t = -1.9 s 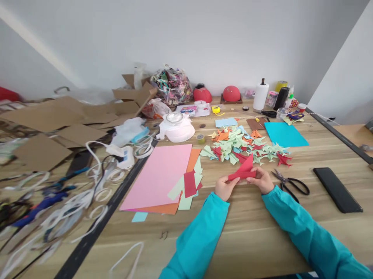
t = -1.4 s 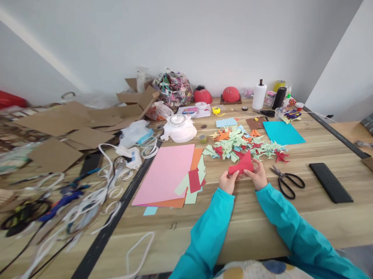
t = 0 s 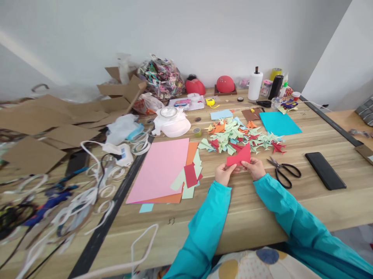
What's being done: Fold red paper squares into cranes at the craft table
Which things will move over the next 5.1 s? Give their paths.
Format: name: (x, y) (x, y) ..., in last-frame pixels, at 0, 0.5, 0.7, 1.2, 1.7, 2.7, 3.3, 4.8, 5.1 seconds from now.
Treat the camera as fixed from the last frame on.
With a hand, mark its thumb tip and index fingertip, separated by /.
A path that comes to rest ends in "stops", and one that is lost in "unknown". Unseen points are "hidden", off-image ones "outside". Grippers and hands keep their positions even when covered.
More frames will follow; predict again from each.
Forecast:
left hand: (238, 164)/(235, 162) (227, 159)/(234, 165) (235, 163)/(234, 165) (241, 167)/(237, 165) (240, 166)/(237, 166) (238, 164)/(235, 164) (237, 164)/(235, 164) (227, 158)/(227, 154) (240, 165)/(232, 157)

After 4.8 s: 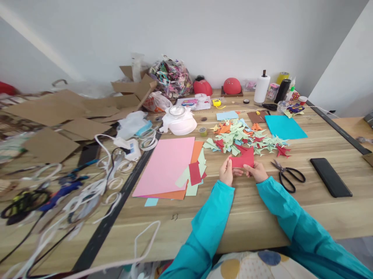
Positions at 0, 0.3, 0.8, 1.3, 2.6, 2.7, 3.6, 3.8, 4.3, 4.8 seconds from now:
red folded paper: (244, 159) (243, 160) (245, 160) (245, 159) (240, 158) (240, 158) (242, 160) (242, 160) (242, 161) (234, 158)
left hand: (232, 158)/(231, 155) (244, 166)/(237, 158) (242, 164)/(239, 163) (235, 161)/(232, 158) (239, 163)/(235, 161) (239, 163)/(235, 161) (242, 166)/(233, 157) (243, 167)/(234, 157) (244, 167)/(234, 157) (235, 163)/(225, 156)
right hand: (244, 165)/(246, 169) (244, 165)/(246, 169) (244, 166)/(247, 173) (244, 165)/(246, 172) (244, 163)/(250, 168) (246, 163)/(250, 168) (244, 166)/(245, 169) (242, 168)/(244, 171) (241, 170)/(245, 170) (251, 160)/(255, 164)

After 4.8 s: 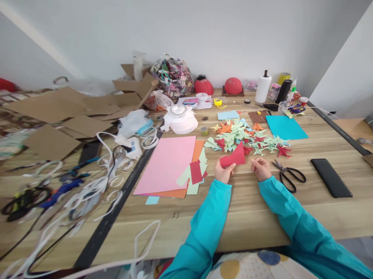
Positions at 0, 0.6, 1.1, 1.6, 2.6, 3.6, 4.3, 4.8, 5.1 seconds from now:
red folded paper: (235, 157) (239, 162) (245, 171) (243, 172) (242, 170) (239, 172) (239, 171) (240, 171) (242, 165)
left hand: (236, 163)/(226, 155) (229, 160)/(225, 154) (242, 177)/(245, 174) (237, 179)/(240, 178) (240, 179)/(242, 179) (235, 178)/(240, 179) (240, 182)/(241, 182) (232, 179)/(235, 179) (225, 175)/(230, 172)
right hand: (252, 159)/(256, 164) (246, 167)/(245, 167) (246, 174)/(242, 175) (245, 178)/(242, 178) (242, 182)/(240, 183) (252, 177)/(249, 181) (243, 181)/(240, 182) (248, 176)/(243, 177) (253, 172)/(248, 173)

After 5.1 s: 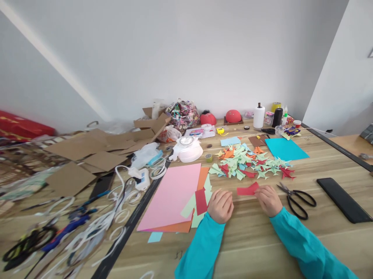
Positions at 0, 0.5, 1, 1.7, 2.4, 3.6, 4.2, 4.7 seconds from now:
red folded paper: (248, 190) (247, 193) (242, 194) (244, 194) (249, 188) (245, 195) stops
left hand: (231, 201)/(236, 198) (246, 207)/(250, 204) (240, 205)/(245, 203) (247, 208)/(250, 205) (231, 199)/(235, 199) (248, 208)/(250, 207) (245, 206)/(248, 205) (235, 201)/(239, 199)
right hand: (259, 196)/(254, 197) (250, 206)/(246, 206) (257, 200)/(254, 203) (250, 205)/(246, 207) (260, 194)/(256, 196) (250, 206)/(246, 207) (254, 202)/(249, 203) (258, 198)/(253, 198)

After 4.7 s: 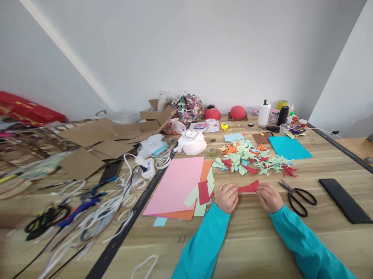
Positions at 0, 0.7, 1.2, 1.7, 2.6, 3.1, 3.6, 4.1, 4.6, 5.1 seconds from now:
red folded paper: (249, 188) (251, 184) (250, 189) (250, 190) (244, 188) (245, 189) (251, 187) (250, 193) (248, 188) (250, 176)
left hand: (237, 194)/(241, 192) (234, 193)/(238, 191) (249, 202)/(253, 197) (243, 198)/(247, 194) (241, 190)/(241, 188) (233, 186)/(241, 194) (243, 188)/(241, 182) (258, 203)/(252, 187) (245, 192)/(248, 193) (238, 186)/(236, 180)
right hand: (259, 193)/(254, 193) (262, 191)/(257, 190) (252, 201)/(247, 200) (257, 195)/(252, 196) (259, 194)/(255, 193) (261, 191)/(257, 189) (260, 188)/(261, 181) (256, 199)/(250, 194) (261, 187)/(259, 187) (263, 185)/(263, 186)

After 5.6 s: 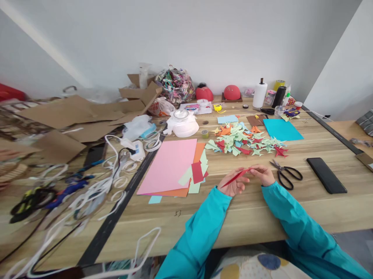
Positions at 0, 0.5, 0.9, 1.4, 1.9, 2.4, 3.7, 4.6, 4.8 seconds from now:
red folded paper: (237, 177) (238, 174) (237, 171) (231, 169) (228, 167) (228, 168) (233, 166) (232, 171) (232, 172)
black-handled scissors: (284, 172) (282, 171) (280, 171) (257, 167) (253, 178) (252, 181) stops
left hand: (237, 172)/(246, 171) (237, 171)/(238, 167) (240, 175)/(239, 162) (233, 166)/(235, 166) (230, 164)/(232, 165) (231, 165)/(231, 166) (238, 171)/(237, 170) (240, 173)/(242, 174) (241, 174)/(244, 175)
right hand: (250, 171)/(250, 168) (285, 173)/(283, 167) (283, 175)/(283, 168) (257, 169)/(255, 158) (258, 166)/(240, 177) (254, 170)/(238, 184) (256, 176)/(242, 184) (256, 185)/(240, 177) (254, 182)/(240, 177)

